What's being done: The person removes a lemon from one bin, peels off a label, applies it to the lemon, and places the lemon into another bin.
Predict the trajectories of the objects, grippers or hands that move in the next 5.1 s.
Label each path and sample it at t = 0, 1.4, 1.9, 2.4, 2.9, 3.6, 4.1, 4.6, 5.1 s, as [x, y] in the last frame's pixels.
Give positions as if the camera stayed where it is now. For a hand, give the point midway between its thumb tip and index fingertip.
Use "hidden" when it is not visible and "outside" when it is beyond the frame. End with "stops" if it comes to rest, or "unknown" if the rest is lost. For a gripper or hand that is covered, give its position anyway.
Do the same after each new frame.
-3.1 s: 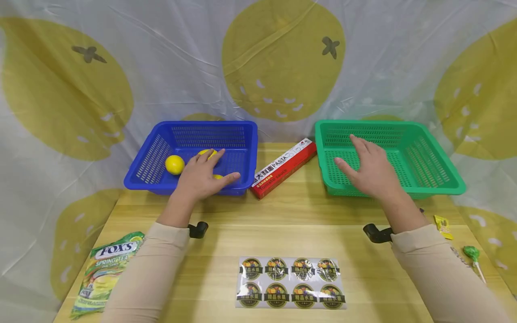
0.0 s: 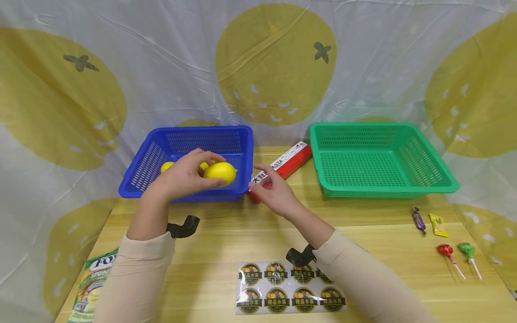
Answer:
yellow lemon: [220, 174] [281, 235] [283, 236] [280, 235] stops
round black and gold label: [326, 273] [326, 273] [326, 273] [326, 273] [326, 273] [323, 270] [323, 259] [306, 247] [287, 234]
left hand: [219, 174] [281, 227] [283, 227] [277, 225] [254, 257] [252, 270] [252, 270] [274, 253] [274, 241]
right hand: [246, 175] [317, 272] [317, 271] [317, 269] [313, 267] [318, 265] [325, 257] [302, 244] [289, 240]

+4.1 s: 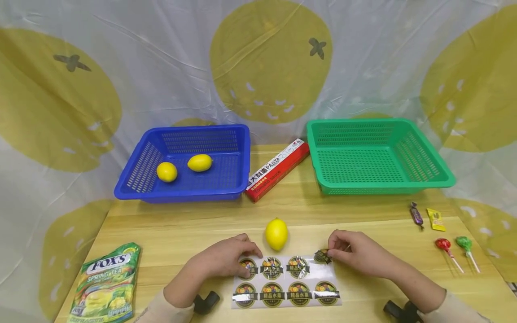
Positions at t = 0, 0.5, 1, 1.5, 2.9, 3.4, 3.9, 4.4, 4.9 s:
yellow lemon: [276, 234] [276, 234] [276, 234] [276, 234] [279, 212] [281, 192] [280, 193] [287, 199] [286, 197]
round black and gold label: [322, 257] [305, 245] [285, 232] [278, 227] [279, 211] [282, 192] [281, 193] [288, 203] [289, 200]
left hand: [251, 270] [272, 252] [272, 240] [265, 232] [266, 216] [268, 198] [271, 188] [280, 196] [279, 195]
right hand: [324, 255] [301, 242] [287, 239] [284, 230] [284, 214] [286, 195] [285, 196] [279, 188] [286, 184]

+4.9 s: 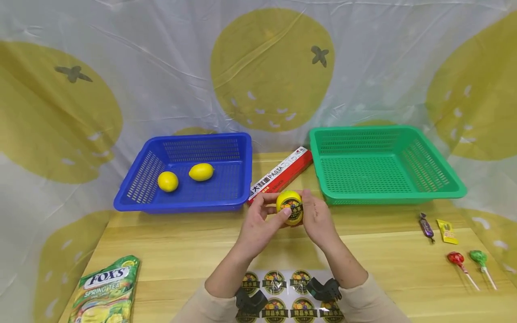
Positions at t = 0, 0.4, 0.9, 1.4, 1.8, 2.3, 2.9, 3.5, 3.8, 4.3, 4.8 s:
yellow lemon: [289, 207] [276, 211] [272, 214] [284, 200] [288, 201] [277, 205] [278, 201] [280, 208] [280, 210] [286, 206] [333, 176]
round black and gold label: [292, 211] [276, 216] [274, 216] [287, 201] [292, 201] [279, 207] [281, 200] [278, 206] [279, 208] [288, 203] [338, 173]
left hand: [281, 205] [273, 197] [258, 196] [275, 201] [276, 203] [268, 197] [273, 201] [277, 210] [279, 212] [285, 208] [330, 178]
right hand: [288, 194] [274, 201] [271, 204] [285, 193] [285, 197] [279, 202] [281, 197] [295, 203] [352, 196] [379, 190] [378, 190]

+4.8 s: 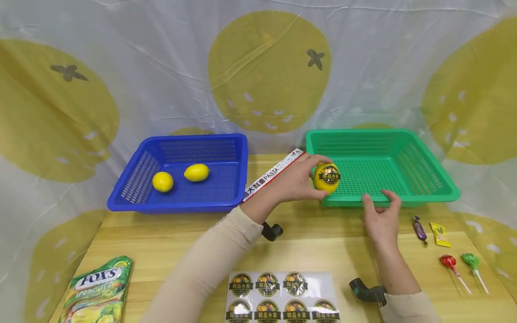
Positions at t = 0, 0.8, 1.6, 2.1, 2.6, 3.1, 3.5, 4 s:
yellow lemon: [326, 178] [336, 179] [358, 159] stops
round black and gold label: [329, 175] [339, 175] [352, 152] stops
round black and gold label: [295, 284] [295, 284] [295, 284] [295, 284] [293, 256] stops
white sheet of round labels: [281, 298] [281, 298] [281, 298] [281, 298] [282, 271] [281, 267] stops
left hand: [324, 180] [332, 179] [280, 232] [273, 283] [274, 260] stops
right hand: [372, 192] [371, 192] [371, 193] [338, 206] [287, 248] stops

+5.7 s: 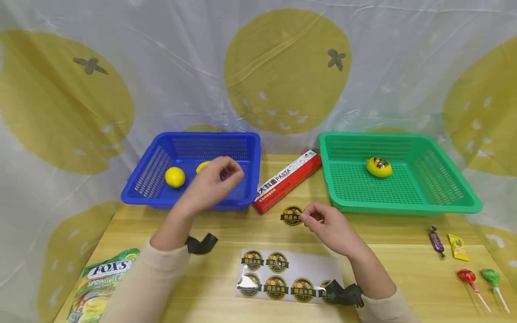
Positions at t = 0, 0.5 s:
left hand: [237, 177] [209, 164]

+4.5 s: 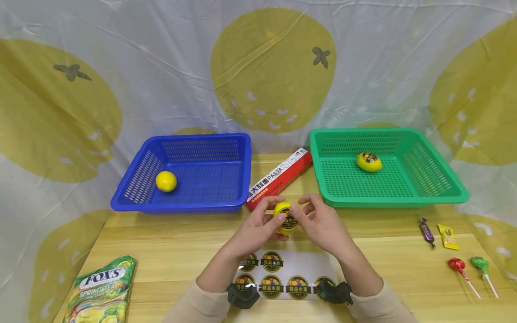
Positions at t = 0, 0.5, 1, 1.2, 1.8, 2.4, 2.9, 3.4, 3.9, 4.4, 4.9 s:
yellow lemon: [285, 217] [288, 217] [287, 214] [286, 215] [278, 221] [282, 218] [295, 208] [290, 206] [284, 211] [289, 211] [289, 211]
round black and gold label: [287, 219] [290, 219] [288, 216] [286, 220] [277, 224] [283, 216] [295, 210] [290, 203] [280, 209] [287, 214] [288, 211]
left hand: [281, 208] [283, 208] [281, 205] [280, 204] [268, 204] [274, 202] [284, 210] [279, 200] [282, 210] [285, 214] [287, 213]
right hand: [287, 209] [293, 212] [287, 207] [284, 209] [278, 216] [283, 211] [292, 203] [296, 206] [286, 210] [284, 207] [292, 207]

